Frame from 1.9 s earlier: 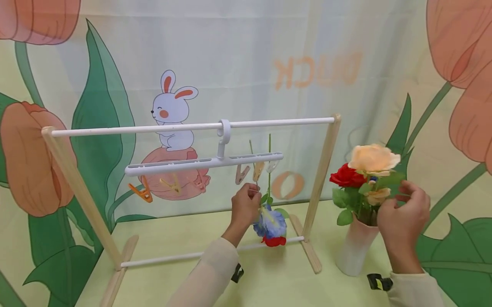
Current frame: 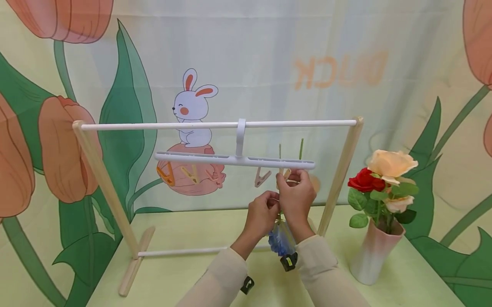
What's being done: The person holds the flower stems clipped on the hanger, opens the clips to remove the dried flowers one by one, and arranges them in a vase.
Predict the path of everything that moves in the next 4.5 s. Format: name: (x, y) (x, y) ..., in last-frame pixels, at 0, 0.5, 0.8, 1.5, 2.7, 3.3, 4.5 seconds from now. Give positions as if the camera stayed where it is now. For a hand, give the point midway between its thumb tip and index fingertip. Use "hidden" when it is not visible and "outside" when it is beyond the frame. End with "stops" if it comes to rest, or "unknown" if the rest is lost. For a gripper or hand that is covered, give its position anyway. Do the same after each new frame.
blue artificial flower: (278, 239) (277, 241) (278, 243) (276, 254) (204, 223) (209, 220) (291, 168)
left hand: (278, 197) (277, 200) (275, 205) (273, 215) (245, 208) (247, 212) (280, 209)
right hand: (282, 171) (282, 169) (281, 171) (282, 172) (286, 184) (261, 212) (311, 196)

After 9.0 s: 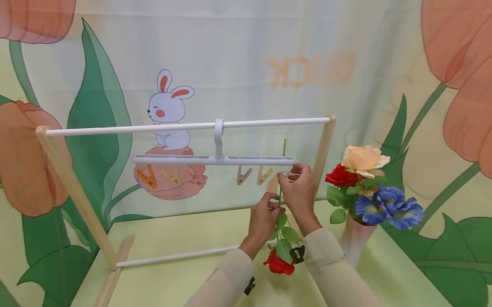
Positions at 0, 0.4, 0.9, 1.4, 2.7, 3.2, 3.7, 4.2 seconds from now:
red rose with long stem: (281, 258) (282, 259) (278, 262) (242, 263) (186, 220) (225, 181) (329, 124) (433, 97)
white clothes clip: (287, 175) (288, 174) (288, 172) (285, 172) (280, 163) stops
left hand: (280, 199) (280, 200) (277, 202) (261, 206) (246, 210) (273, 218) (308, 226) (339, 223)
right hand: (284, 168) (284, 166) (284, 165) (281, 166) (257, 209) (282, 200) (327, 186) (370, 173)

